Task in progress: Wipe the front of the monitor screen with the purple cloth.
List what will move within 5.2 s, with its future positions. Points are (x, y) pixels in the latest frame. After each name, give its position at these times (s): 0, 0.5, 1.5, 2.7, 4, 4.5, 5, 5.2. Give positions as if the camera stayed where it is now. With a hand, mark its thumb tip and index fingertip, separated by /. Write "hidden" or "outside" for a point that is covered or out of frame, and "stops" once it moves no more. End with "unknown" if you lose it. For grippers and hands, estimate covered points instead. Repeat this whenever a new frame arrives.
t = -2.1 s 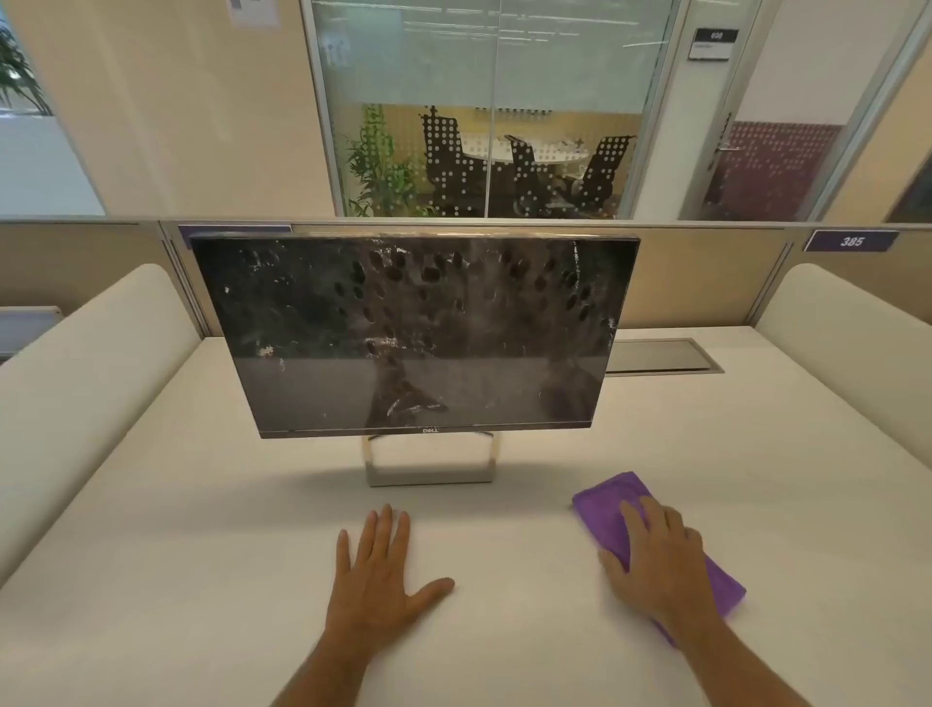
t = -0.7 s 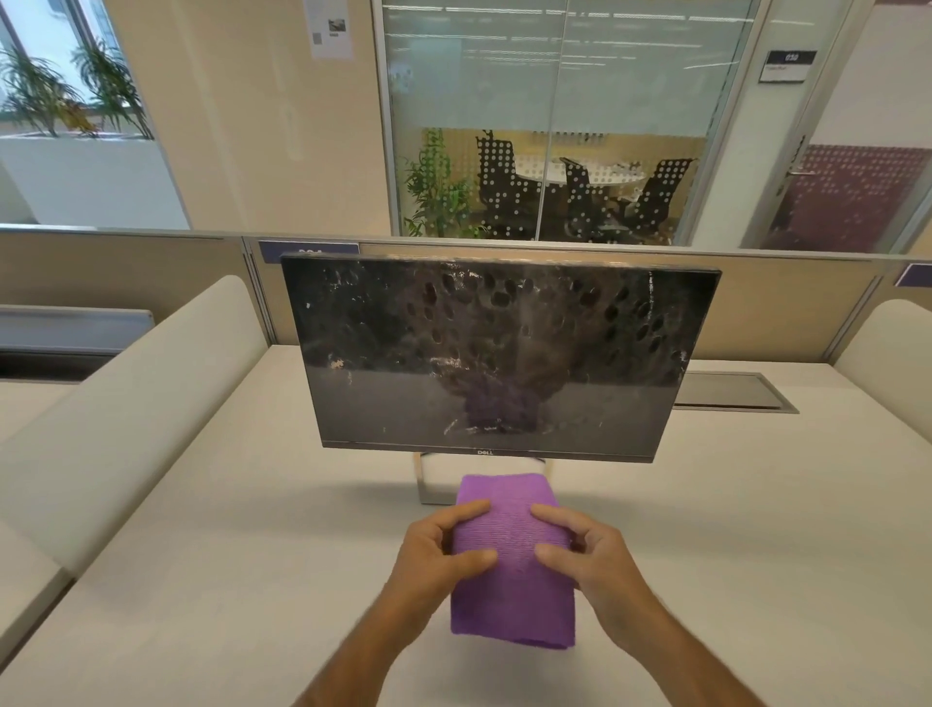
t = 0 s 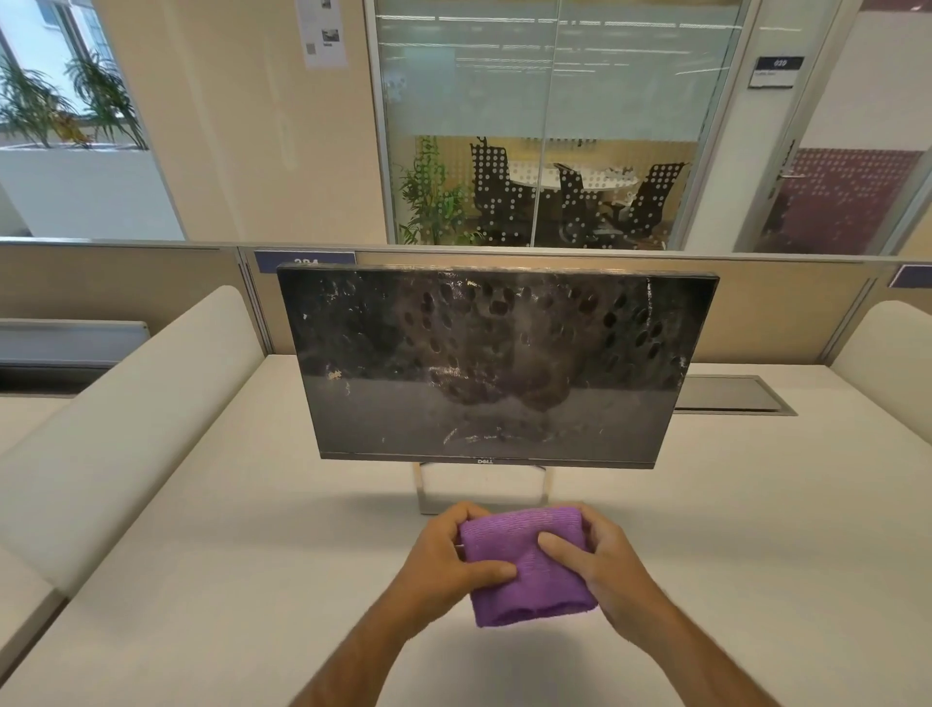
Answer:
purple cloth: (527, 566) (537, 528) (697, 328) (689, 315) (641, 299) (564, 320) (582, 300) (567, 328)
left hand: (521, 570)/(498, 527) (536, 544)/(504, 510) (314, 290)/(289, 275) (349, 300)/(311, 266) (343, 292)/(310, 270) stops
right hand: (535, 544)/(541, 520) (542, 531)/(533, 517) (679, 365)/(688, 306) (660, 357)/(684, 292) (604, 339)/(635, 276) (559, 349)/(575, 292) (560, 343)/(561, 286) (569, 353)/(535, 336)

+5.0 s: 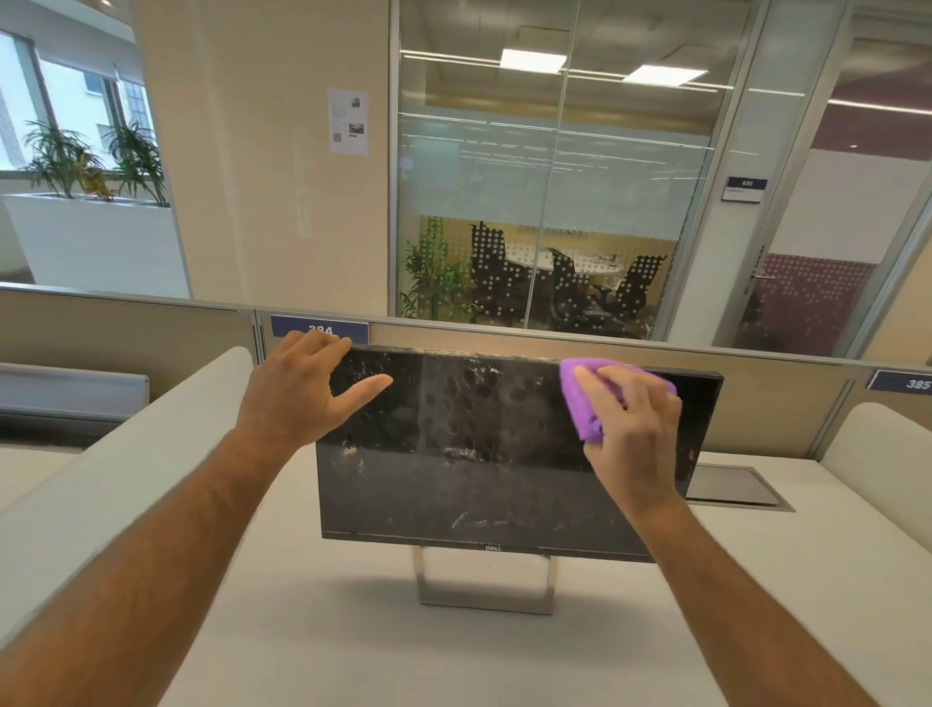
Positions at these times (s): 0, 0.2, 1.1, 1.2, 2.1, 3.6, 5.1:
purple cloth: (600, 394) (585, 419) (548, 409) (552, 381) (517, 407) (471, 392) (415, 357)
left hand: (380, 374)/(345, 351) (379, 376)/(344, 352) (343, 376)/(341, 350) (337, 380)/(341, 350) (337, 383)/(340, 351) (311, 372)/(318, 350) (310, 373)/(319, 345)
right hand: (577, 432)/(582, 380) (585, 443)/(555, 425) (548, 450)/(515, 446) (545, 414)/(519, 404) (517, 446)/(485, 441) (470, 439)/(439, 431) (410, 401)/(378, 385)

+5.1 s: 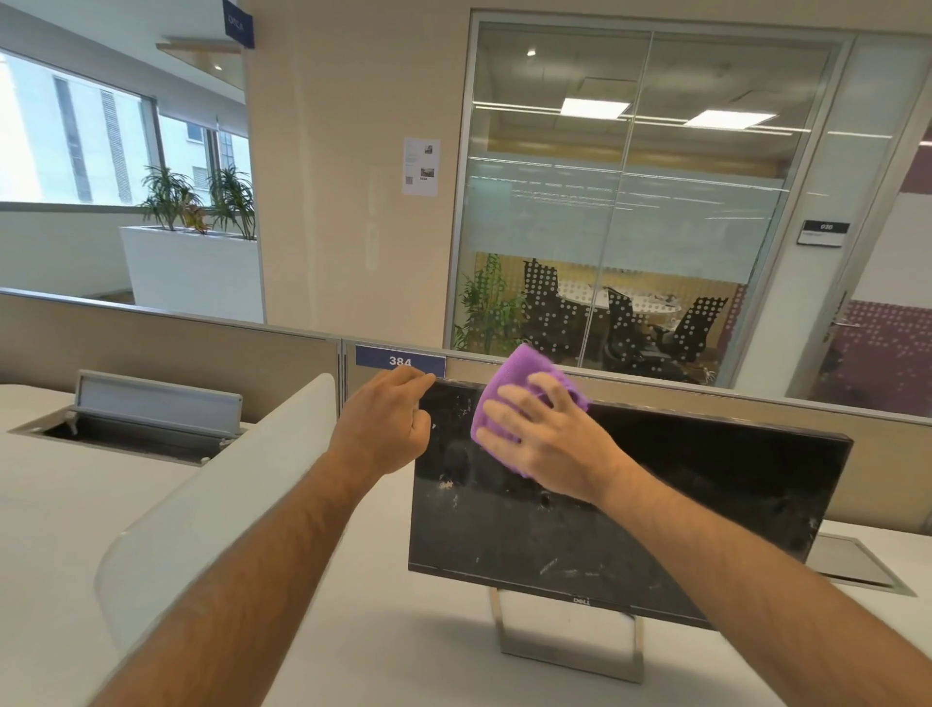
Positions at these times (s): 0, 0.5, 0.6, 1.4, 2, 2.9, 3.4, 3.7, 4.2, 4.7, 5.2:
purple cloth: (521, 398) (499, 393) (497, 385) (462, 413) (451, 419) (460, 422) (479, 456) (496, 457) (526, 421) (473, 457) (469, 445)
left hand: (426, 407)/(429, 380) (405, 398)/(423, 336) (397, 399)/(418, 322) (373, 376)/(426, 387) (361, 380)/(427, 396) (367, 384)/(424, 399) (376, 387)/(425, 395) (382, 387)/(423, 394) stops
right hand: (514, 441)/(485, 423) (496, 429)/(467, 409) (488, 425)/(459, 403) (465, 458)/(433, 444) (465, 467)/(433, 458) (455, 476)/(428, 451) (491, 503)/(451, 489) (506, 501)/(469, 486) (515, 463)/(490, 439) (468, 493)/(441, 453) (466, 481)/(445, 445)

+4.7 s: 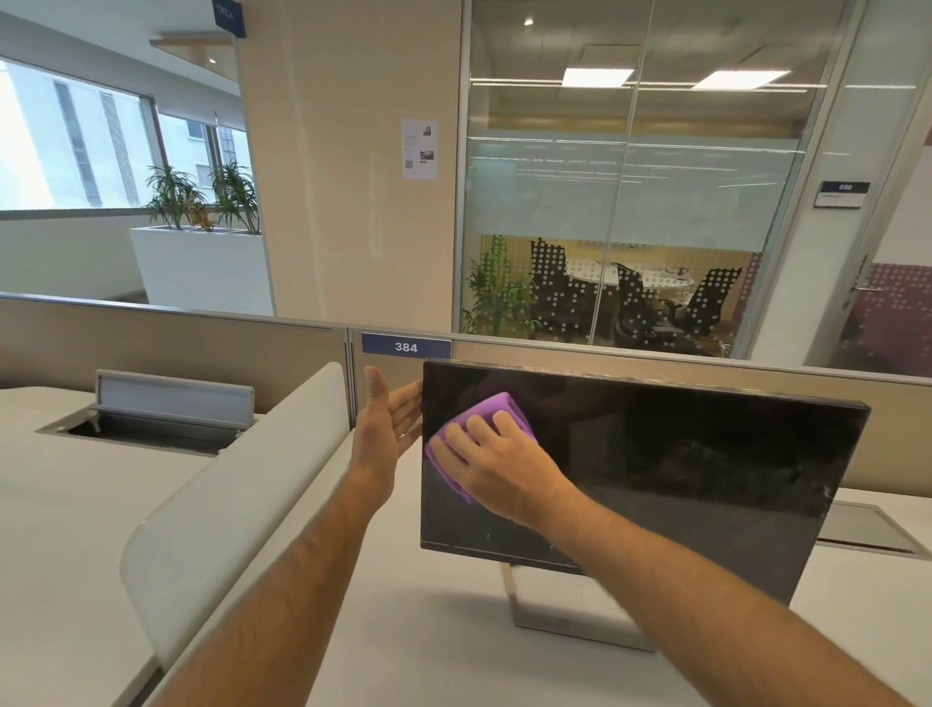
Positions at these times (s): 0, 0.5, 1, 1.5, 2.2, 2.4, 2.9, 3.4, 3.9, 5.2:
purple cloth: (478, 437) (474, 425) (511, 447) (566, 426) (611, 429) (615, 460) (659, 434) (680, 476) (725, 444) (835, 478)
left hand: (384, 371)/(427, 377) (384, 371)/(427, 377) (391, 371)/(427, 377) (397, 371)/(426, 375) (408, 374)/(423, 375) (408, 374)/(424, 373) (413, 375)/(424, 375) (429, 376)/(428, 374) (432, 374)/(434, 379) (443, 377)/(435, 385)
right hand: (474, 472)/(446, 434) (472, 461)/(449, 426) (513, 495)/(481, 473) (555, 464)/(533, 435) (602, 472)/(576, 444) (617, 489)/(585, 467) (653, 478)/(629, 438) (685, 520)/(649, 487) (720, 493)/(699, 445) (823, 540)/(811, 475)

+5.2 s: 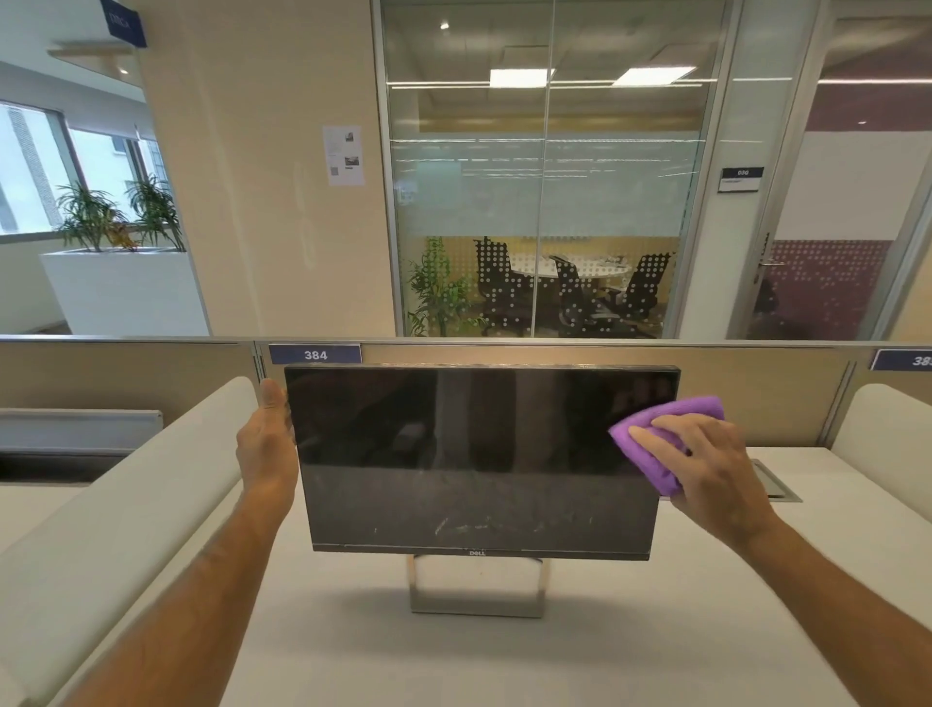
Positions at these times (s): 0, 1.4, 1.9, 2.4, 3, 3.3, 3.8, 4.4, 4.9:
purple cloth: (664, 437) (670, 467) (670, 502) (649, 469) (628, 494) (622, 492) (610, 458) (580, 487) (565, 448)
right hand: (662, 494)/(642, 436) (697, 527)/(649, 487) (707, 562)/(647, 525) (673, 521)/(629, 484) (654, 537)/(607, 508) (649, 544)/(600, 517) (618, 505)/(584, 471) (593, 523)/(554, 497) (566, 496)/(535, 465)

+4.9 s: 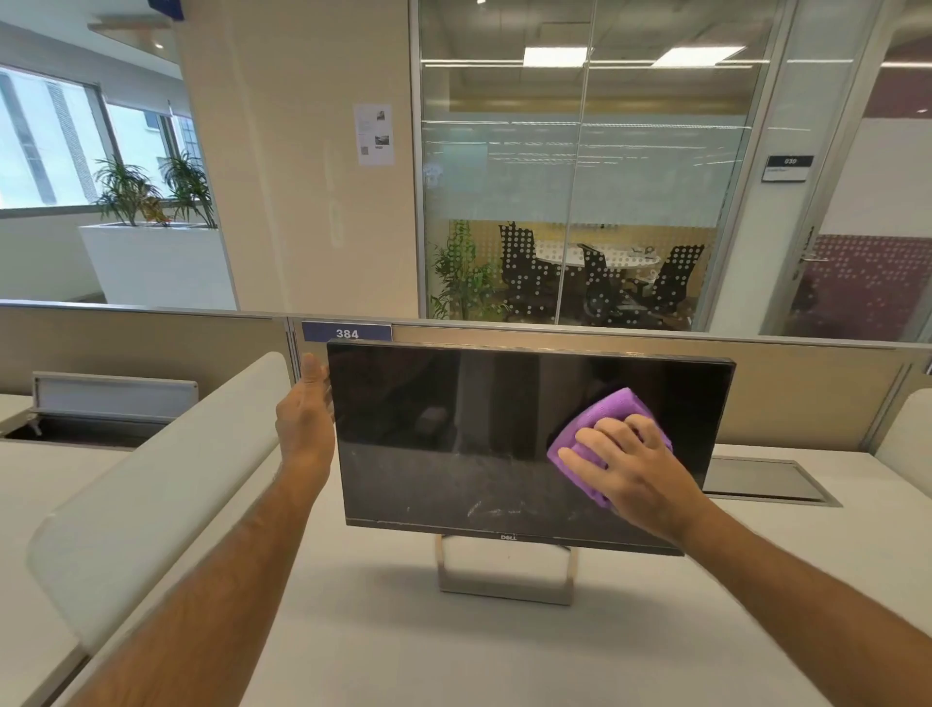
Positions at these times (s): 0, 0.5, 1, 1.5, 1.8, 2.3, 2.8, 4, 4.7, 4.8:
purple cloth: (606, 437) (578, 477) (558, 449) (536, 450) (522, 441) (495, 475) (461, 445) (402, 430) (382, 438) (382, 427)
left hand: (311, 357)/(332, 361) (309, 358)/(327, 359) (308, 358)/(329, 361) (306, 361)/(324, 360) (305, 360)/(326, 359) (303, 358)/(325, 358) (303, 359)/(326, 359) (296, 361)/(329, 360) (287, 367)/(328, 363) (285, 368)/(327, 363)
right hand: (603, 486)/(574, 453) (586, 521)/(553, 498) (561, 495)/(532, 467) (530, 506)/(504, 482) (518, 487)/(493, 458) (501, 518)/(469, 498) (468, 488)/(436, 466) (405, 475)/(374, 445) (387, 481)/(355, 454) (383, 475)/(352, 445)

